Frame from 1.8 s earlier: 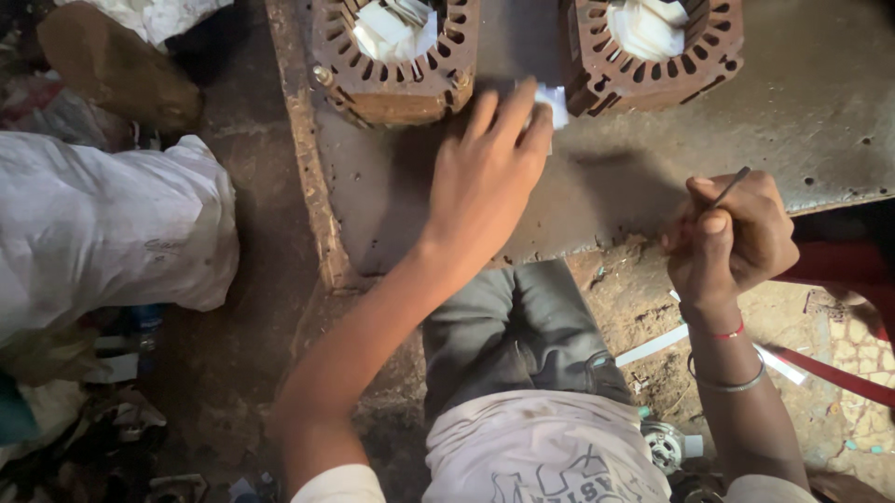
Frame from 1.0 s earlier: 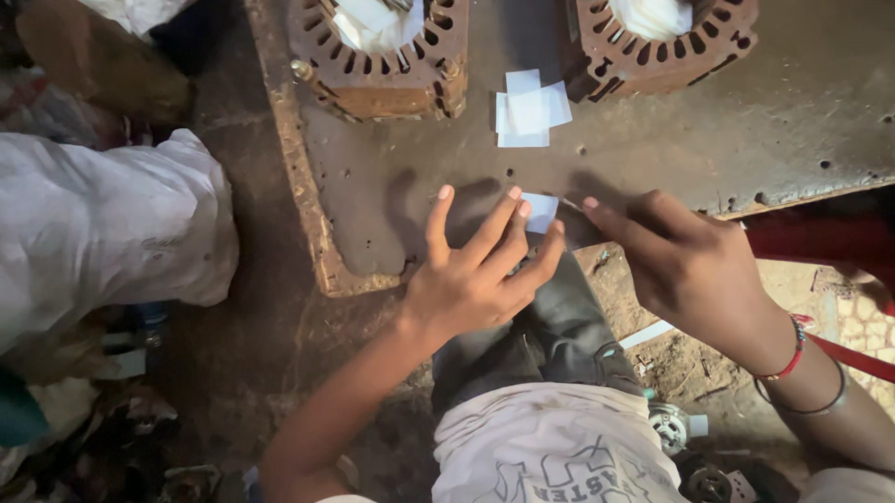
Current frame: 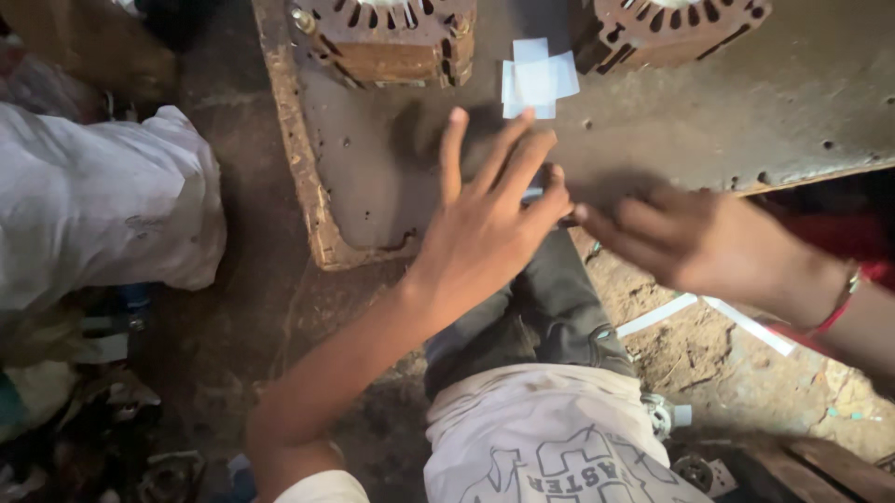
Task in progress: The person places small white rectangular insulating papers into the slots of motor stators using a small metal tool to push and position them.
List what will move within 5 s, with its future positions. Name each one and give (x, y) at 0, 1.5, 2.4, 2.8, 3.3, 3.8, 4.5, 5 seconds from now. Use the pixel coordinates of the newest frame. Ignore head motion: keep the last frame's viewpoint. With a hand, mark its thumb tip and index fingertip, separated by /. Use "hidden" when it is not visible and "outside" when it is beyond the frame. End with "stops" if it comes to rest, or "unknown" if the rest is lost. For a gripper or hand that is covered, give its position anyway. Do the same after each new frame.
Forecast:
thin metal tool: (568, 217) (559, 213) (680, 146) (695, 138) (575, 181) (562, 189) (721, 132) (700, 124)
white insulating paper: hidden hidden hidden hidden (534, 179) (531, 180) (515, 193) (527, 172)
left hand: (541, 215)/(551, 184) (528, 217)/(536, 183) outside (560, 132)/(567, 90) (532, 235)/(552, 195) (527, 234)/(541, 199) (545, 217)/(538, 189) (541, 206)/(532, 180)
right hand: (651, 239)/(586, 209) (632, 229)/(573, 207) (691, 167)/(685, 141) (707, 163)/(695, 138) (654, 214)/(605, 177) (647, 236)/(578, 179) (715, 163)/(701, 136) (711, 155)/(697, 131)

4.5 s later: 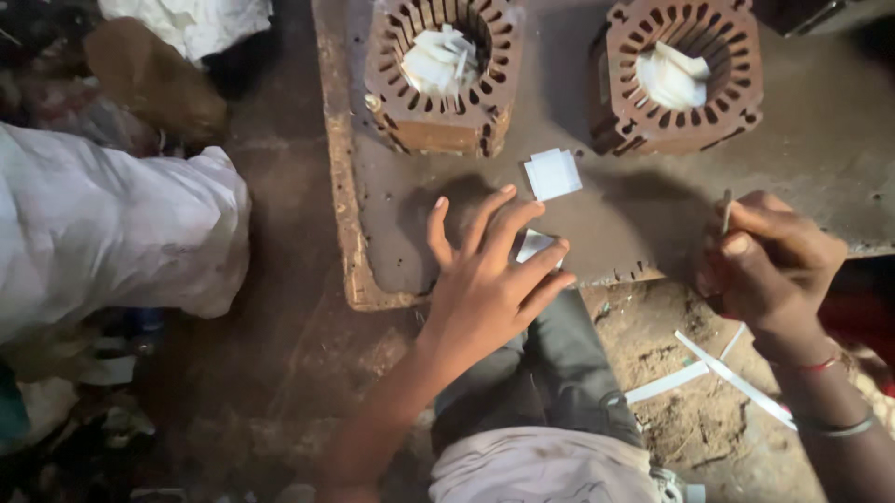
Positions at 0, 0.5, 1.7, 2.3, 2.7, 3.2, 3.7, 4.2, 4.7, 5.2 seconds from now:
thin metal tool: (726, 214) (707, 205) (584, 238) (579, 255) (579, 243) (573, 263) (754, 205) (728, 210) (763, 211) (758, 202)
white insulating paper: (538, 249) (551, 231) (555, 243) (551, 244) (552, 249) (545, 245) hidden hidden hidden hidden
left hand: (564, 274)/(560, 248) (562, 263)/(556, 239) (550, 283)/(575, 258) (540, 287)/(562, 259) (542, 291)/(562, 263) (553, 289)/(556, 246) (533, 280)/(553, 264) (455, 27)/(469, 11) (577, 226)/(593, 198) (578, 262)/(581, 234)
right hand: (721, 240)/(708, 216) (717, 232)/(705, 210) (643, 285)/(600, 233) (645, 304)/(594, 253) (640, 303)/(596, 240) (638, 305)/(588, 257) (734, 239)/(719, 218) (736, 238)/(720, 222) (759, 236)/(743, 219) (754, 233)/(737, 215)

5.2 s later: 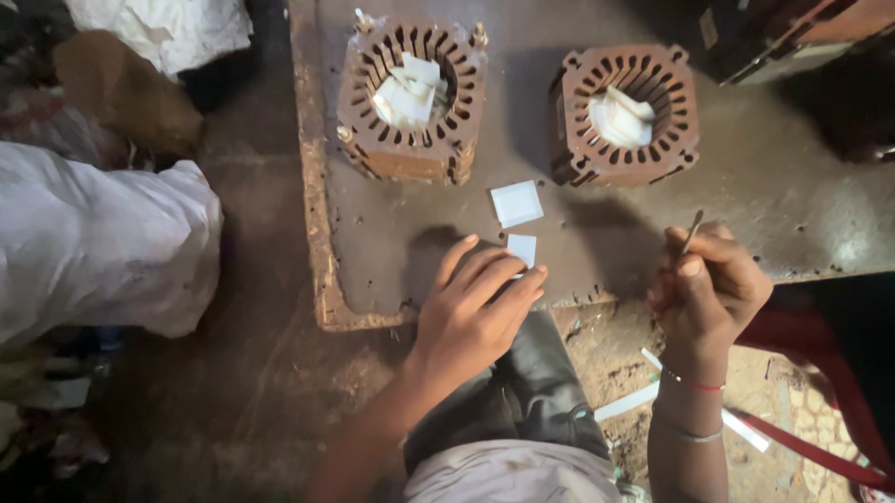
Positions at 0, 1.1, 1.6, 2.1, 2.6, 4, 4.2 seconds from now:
thin metal tool: (692, 233) (677, 240) (605, 272) (537, 280) (530, 289) (533, 287) (532, 280)
white insulating paper: (520, 251) hidden (508, 273) (504, 281) (495, 270) (507, 287) (507, 286)
left hand: (537, 292)/(539, 266) (525, 327)/(538, 307) (537, 310)/(525, 277) (522, 312)/(521, 289) (518, 310)/(514, 268) (507, 319)/(517, 301) (506, 316)/(514, 296)
right hand: (690, 261)/(676, 245) (677, 264)/(662, 245) (624, 289)/(612, 268) (597, 318)/(547, 277) (592, 321)/(544, 287) (604, 334)/(550, 284) (595, 328)/(548, 279)

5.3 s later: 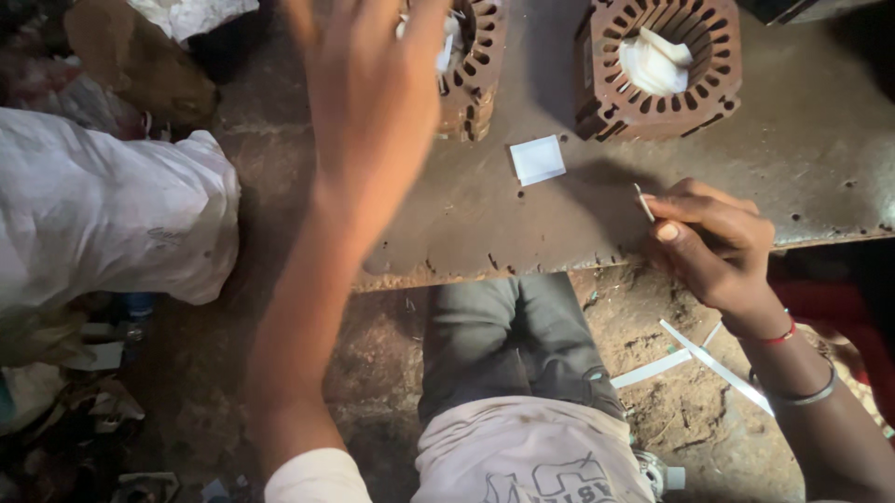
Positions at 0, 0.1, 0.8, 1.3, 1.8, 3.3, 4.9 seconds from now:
thin metal tool: (645, 204) (647, 202) (568, 238) (559, 240) (554, 259) (547, 255) (666, 187)
left hand: (407, 27)/outside (494, 127)/(513, 91) (517, 268)/(537, 238) (520, 266)/(535, 238) (530, 260)/(530, 225) (513, 260)/(524, 220) unknown
right hand: (663, 225)/(648, 206) (665, 223)/(653, 204) (631, 269)/(595, 236) (625, 273)/(580, 230) (632, 278)/(575, 249) (613, 272)/(563, 243) (671, 214)/(664, 189)

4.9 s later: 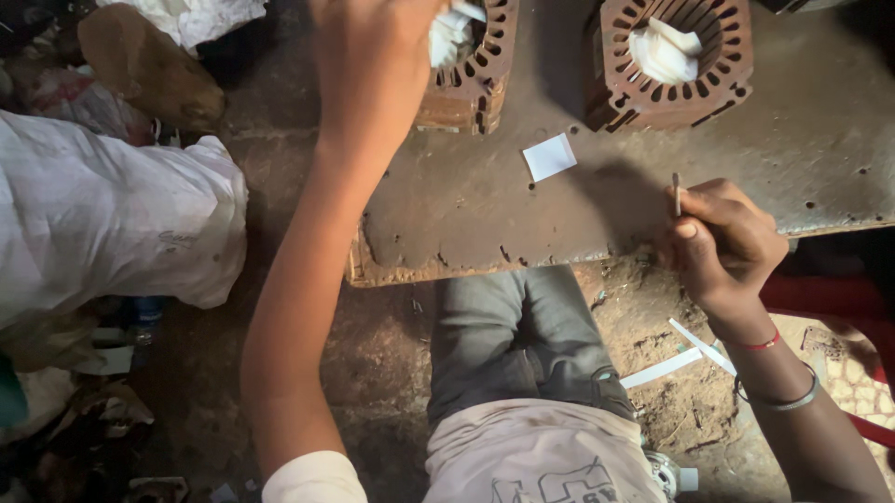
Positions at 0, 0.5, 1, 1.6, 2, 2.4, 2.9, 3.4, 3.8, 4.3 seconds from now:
thin metal tool: (677, 196) (678, 206) (670, 213) (657, 216) (573, 238) (572, 244) (611, 302) (563, 217) (567, 225) (572, 222)
stack of white insulating papers: (548, 156) (548, 156) (548, 156) (554, 222) (544, 223) (537, 220) (528, 219) (536, 233) (538, 227) (541, 219)
right hand: (683, 222)/(675, 197) (684, 228)/(669, 206) (682, 232)/(662, 218) (670, 233)/(653, 215) (643, 279)/(590, 232) (630, 274)/(589, 235) (654, 307)/(612, 286) (628, 261)/(582, 216) (636, 265)/(585, 221) (636, 265)/(589, 218)

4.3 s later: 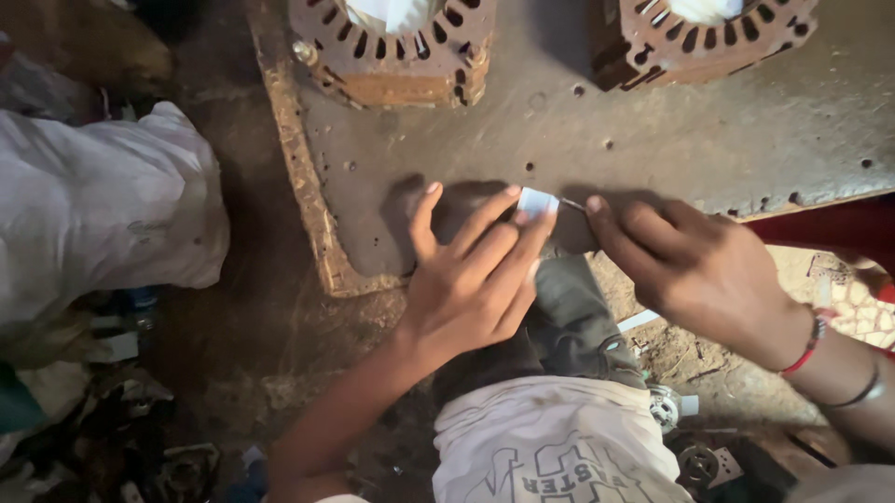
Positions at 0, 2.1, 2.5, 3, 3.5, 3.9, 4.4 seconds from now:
thin metal tool: (573, 204) (798, 129) (796, 138) (771, 149) (565, 224) (559, 232) (604, 253)
white insulating paper: hidden hidden (599, 94) (542, 187) (528, 214) (517, 208) (522, 220)
white insulating paper: hidden hidden (630, 109) (584, 172) stops
left hand: (530, 264)/(548, 211) outside (605, 129)/(607, 125) (553, 239)/(545, 188) (524, 270)/(542, 232) (537, 255)/(542, 205) (525, 253)/(537, 228)
right hand: (649, 250)/(594, 201) (801, 179)/(764, 156) (795, 188)/(759, 164) (765, 193)/(742, 174) (643, 258)/(585, 217) (636, 251)/(580, 221) (675, 289)/(618, 259)

